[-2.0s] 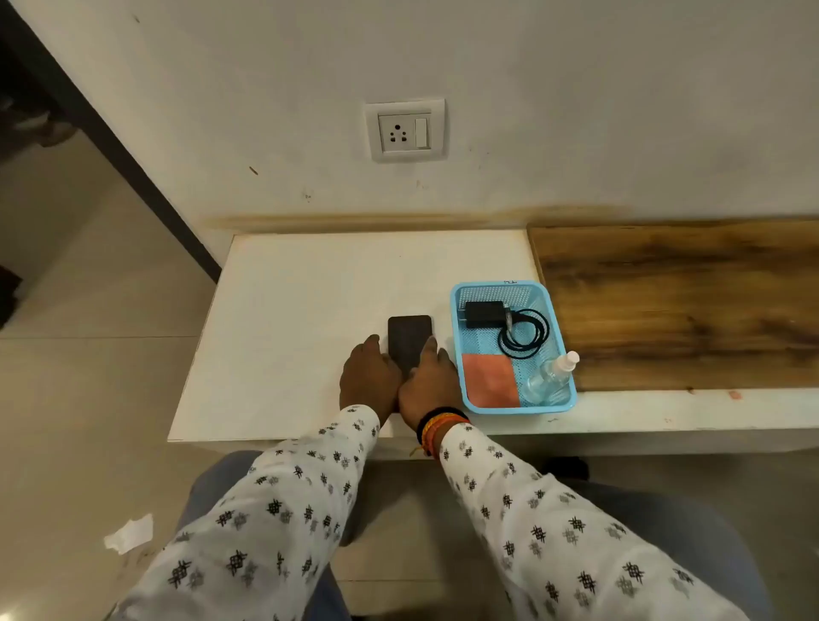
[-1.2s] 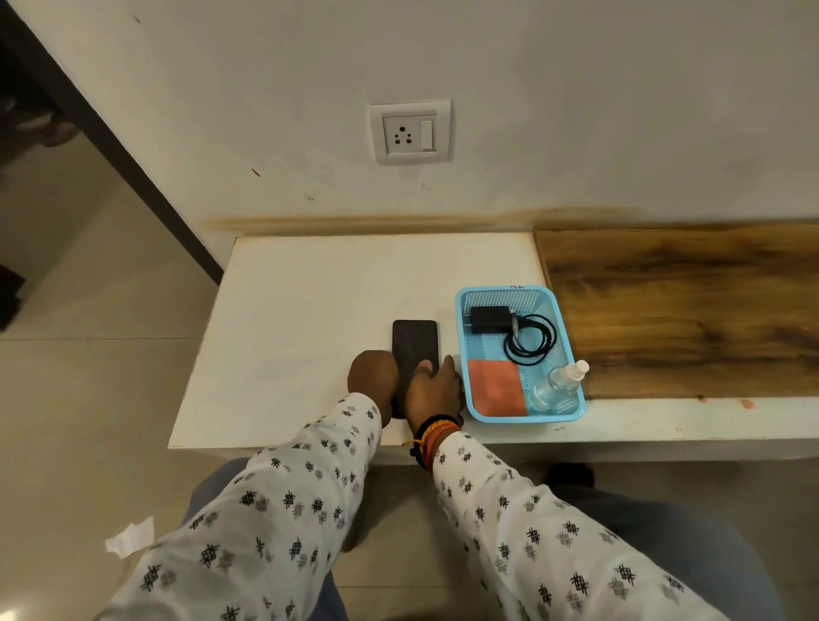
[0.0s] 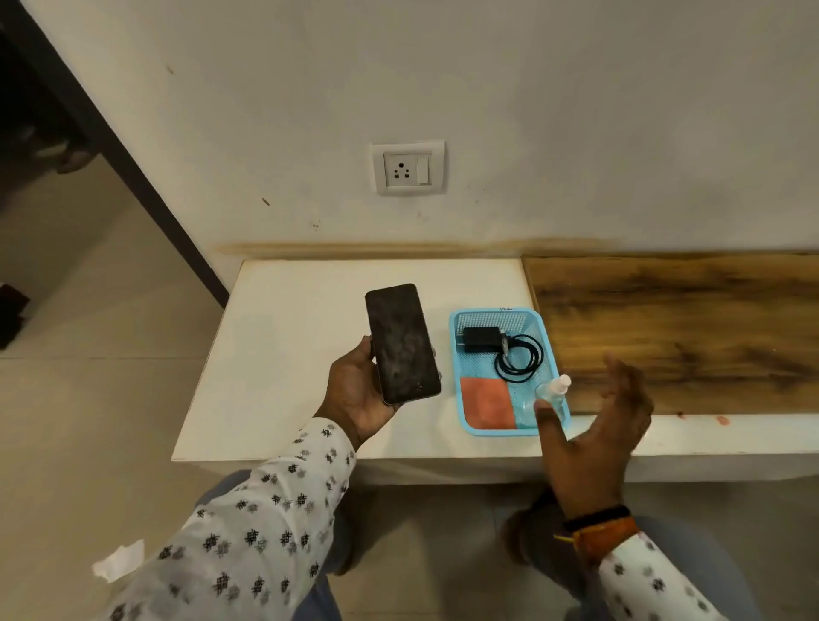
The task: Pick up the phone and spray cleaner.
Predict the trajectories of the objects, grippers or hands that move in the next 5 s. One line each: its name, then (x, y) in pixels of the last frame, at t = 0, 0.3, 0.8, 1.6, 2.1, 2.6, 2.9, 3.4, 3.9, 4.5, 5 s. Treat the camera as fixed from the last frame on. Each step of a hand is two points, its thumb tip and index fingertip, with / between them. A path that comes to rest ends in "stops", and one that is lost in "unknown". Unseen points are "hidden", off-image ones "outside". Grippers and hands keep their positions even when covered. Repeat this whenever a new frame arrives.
black smartphone: (403, 343) (424, 340) (428, 311) (430, 291) (430, 293) (431, 296) (432, 296) (432, 301) (427, 288) stops
clear spray bottle: (548, 397) (547, 401) (547, 355) (509, 307) (483, 288) (482, 294) (484, 295) (484, 296) (480, 330) (480, 342) (492, 343)
left hand: (377, 339)/(413, 338) (397, 337)/(446, 340) (402, 306)/(453, 315) (401, 289)/(460, 300) (395, 292)/(449, 297) (396, 293)/(448, 297) (397, 295)/(450, 299) (397, 300)/(449, 304) (394, 288)/(449, 291) stops
right hand: (541, 399)/(607, 360) (524, 416)/(560, 386) (527, 357)/(543, 337) (494, 283)/(518, 222) (461, 279)/(481, 213) (462, 284)/(485, 224) (466, 285)/(488, 228) (466, 286)/(489, 232) (461, 322)/(478, 272) (452, 341)/(484, 278) (466, 332)/(496, 281)

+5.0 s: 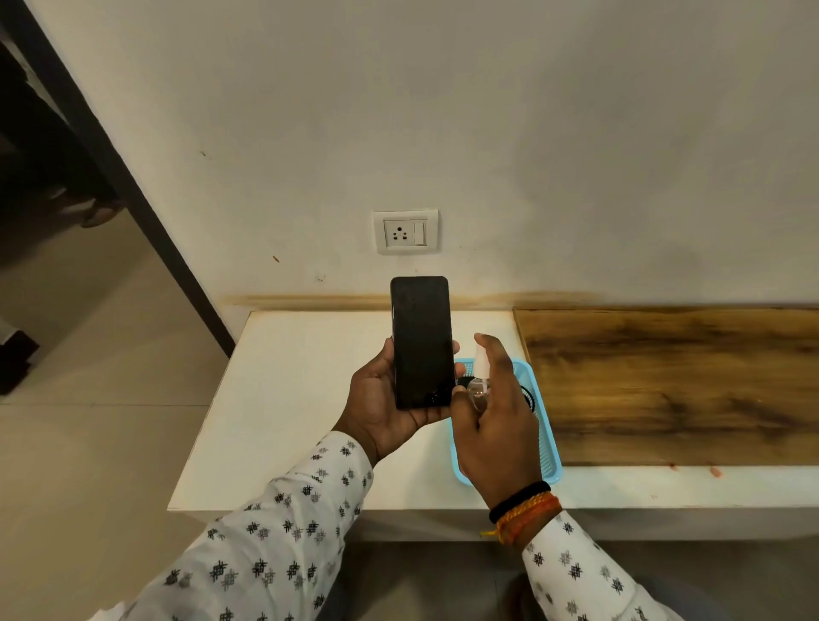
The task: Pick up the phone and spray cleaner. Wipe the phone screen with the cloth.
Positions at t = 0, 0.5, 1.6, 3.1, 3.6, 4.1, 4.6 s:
black smartphone: (422, 342) (426, 351) (392, 333) (378, 353) (389, 353) (390, 352) (404, 338)
clear spray bottle: (479, 393) (473, 346) (459, 417) (423, 375) hidden hidden hidden
orange cloth: (474, 456) (474, 456) (474, 456) (474, 456) (462, 446) (462, 446) (463, 332)
left hand: (394, 341)/(445, 343) (393, 349)/(440, 350) (364, 334)/(411, 333) (348, 355)/(397, 353) (360, 353)/(407, 353) (362, 351)/(410, 353) (375, 337)/(426, 338)
right hand: (455, 382)/(480, 336) (453, 331)/(480, 286) (453, 392)/(476, 353) (458, 396)/(434, 370) (473, 437)/(484, 436) (480, 439)/(484, 432) (486, 338)/(486, 325)

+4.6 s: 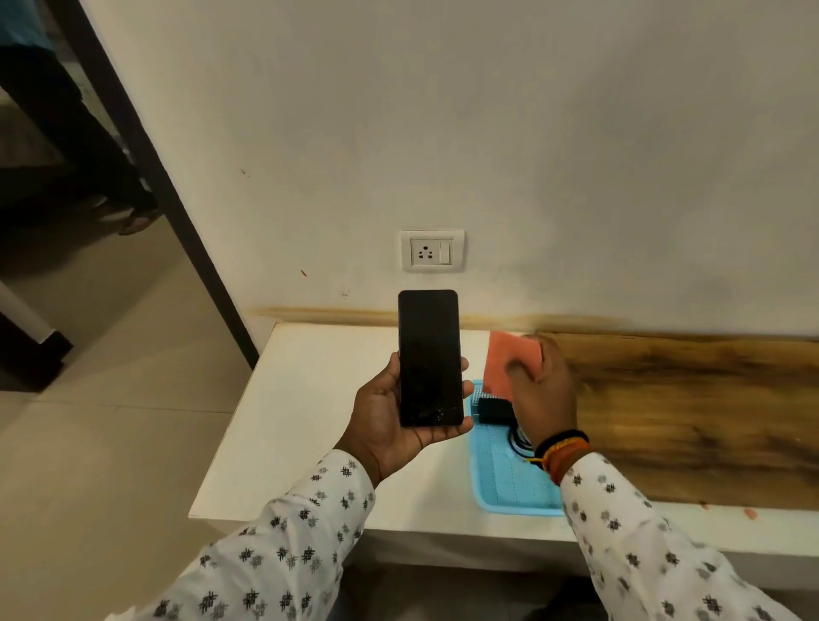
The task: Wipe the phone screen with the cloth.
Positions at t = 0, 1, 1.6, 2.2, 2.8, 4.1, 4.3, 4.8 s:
black smartphone: (430, 357) (431, 356) (455, 330) (439, 318) (448, 318) (472, 334) (459, 343) (474, 335)
orange cloth: (512, 364) (402, 253) (500, 231) (483, 425) (476, 479) hidden hidden (589, 262)
left hand: (401, 355)/(451, 358) (420, 332)/(466, 331) (420, 326)/(472, 328) (404, 319)/(457, 318) (414, 317)/(478, 322) (441, 342)/(490, 347) (440, 341)/(496, 349) (437, 333)/(502, 343)
right hand: (512, 361)/(513, 348) (423, 300)/(419, 275) (502, 271)/(491, 246) (485, 400)/(485, 362) (449, 440)/(455, 396) (444, 315)/(443, 281) (469, 283)/(453, 259) (548, 287)/(525, 251)

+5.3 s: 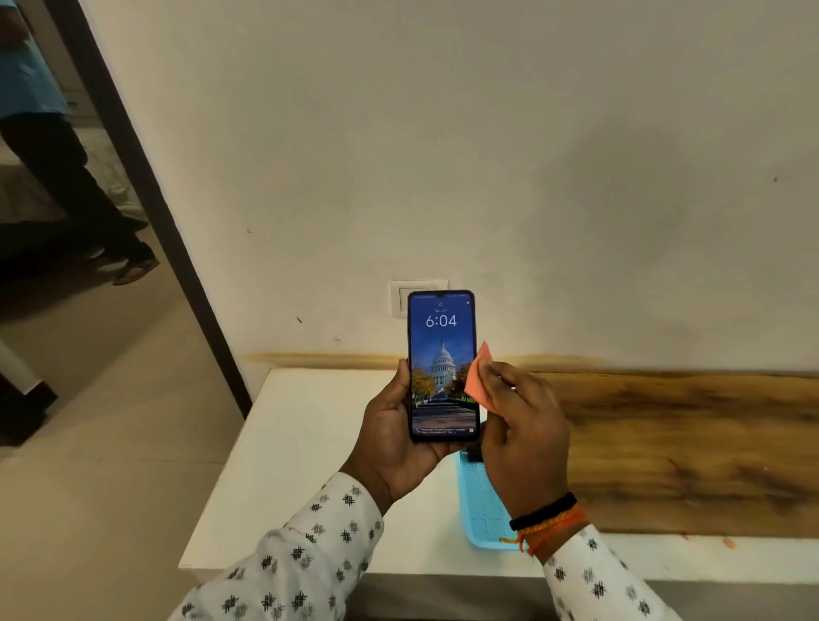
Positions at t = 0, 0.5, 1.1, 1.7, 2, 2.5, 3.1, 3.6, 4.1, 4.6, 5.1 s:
black smartphone: (443, 366) (452, 365) (463, 373) (454, 372) (450, 373) (442, 373) (442, 377) (440, 376) (429, 384) (436, 367) (437, 357)
orange cloth: (482, 379) (462, 396) (467, 357) (460, 354) (451, 392) (443, 392) (458, 314) (451, 364) (424, 330) (435, 394) (445, 421)
left hand: (410, 365)/(458, 366) (423, 367)/(469, 373) (434, 375)/(481, 382) (422, 375)/(471, 378) (412, 368)/(460, 371) (418, 362)/(467, 370) (427, 365)/(467, 360) (412, 366)/(457, 369) (421, 369)/(457, 364) (406, 363)/(458, 375) (400, 353)/(456, 358)
right hand: (497, 395)/(493, 367) (471, 420)/(467, 384) (475, 389)/(473, 350) (468, 385)/(466, 346) (456, 421)/(455, 382) (447, 419)/(448, 381) (469, 330)/(465, 300) (458, 398)/(458, 357) (436, 359)/(428, 321) (434, 434)/(429, 383) (439, 471)/(439, 413)

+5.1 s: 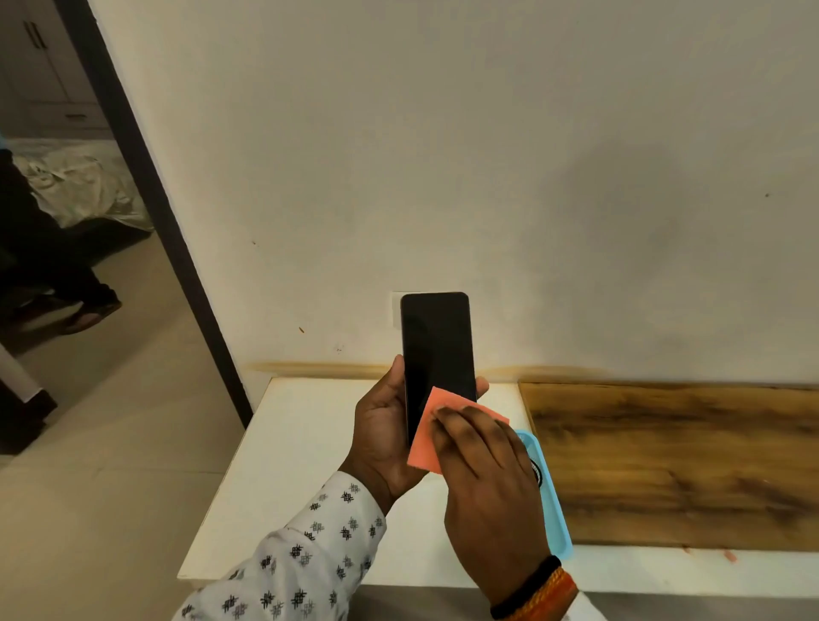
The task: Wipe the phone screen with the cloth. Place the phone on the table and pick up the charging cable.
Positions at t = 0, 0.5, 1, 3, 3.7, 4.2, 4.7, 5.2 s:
black smartphone: (438, 366) (438, 377) (429, 377) (390, 394) (394, 394) (372, 416) (350, 470) (355, 494)
orange cloth: (445, 429) (439, 451) (480, 425) (430, 514) (426, 512) (430, 507) stops
left hand: (402, 361)/(456, 367) (402, 366)/(462, 381) (398, 367)/(442, 364) (367, 385)/(405, 382) (371, 384)/(410, 382) (354, 406)/(391, 400) (335, 464)/(355, 465) (338, 493)/(350, 492)
right hand: (439, 479)/(439, 421) (434, 480)/(422, 444) (482, 468)/(483, 418) (389, 567)/(421, 529) (386, 585)/(419, 521) (403, 498)/(391, 495) (382, 495)/(365, 489) (389, 512)/(380, 511)

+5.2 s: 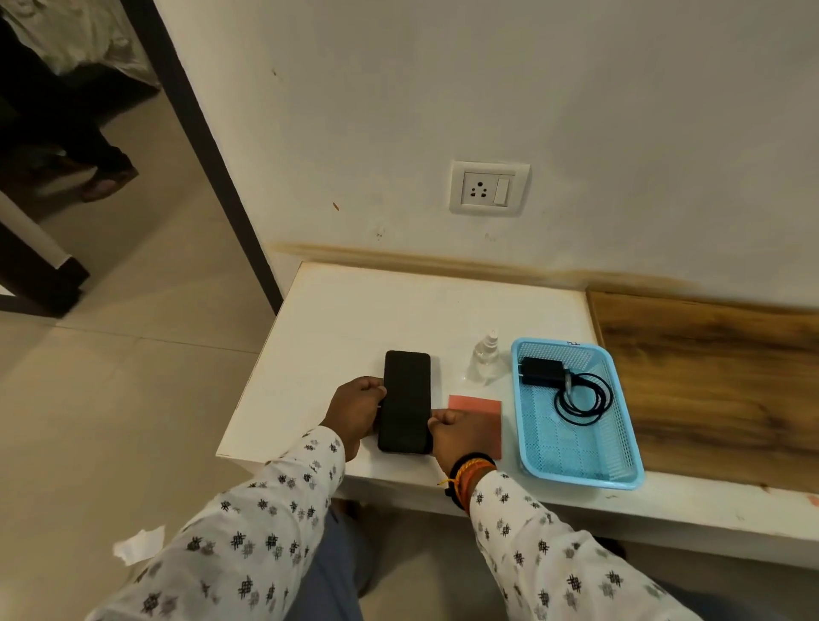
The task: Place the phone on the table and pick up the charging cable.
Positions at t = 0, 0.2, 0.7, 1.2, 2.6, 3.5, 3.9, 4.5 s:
black charger with coiled cable: (567, 387) (567, 387) (567, 387) (567, 387) (568, 383) (579, 360) (622, 326) (633, 207)
left hand: (379, 392)/(392, 392) (380, 395)/(393, 393) (384, 393)/(392, 388) (386, 390)/(390, 388) (566, 413)/(582, 409) (589, 371)/(601, 370) (627, 303)/(631, 306) (638, 143)/(651, 161)
right hand: (435, 417)/(425, 415) (434, 418)/(428, 414) (437, 417)/(433, 418) (440, 422)/(432, 421) (600, 393)/(592, 371) (618, 344)/(599, 343) (658, 272)/(639, 269) (638, 255)/(616, 252)

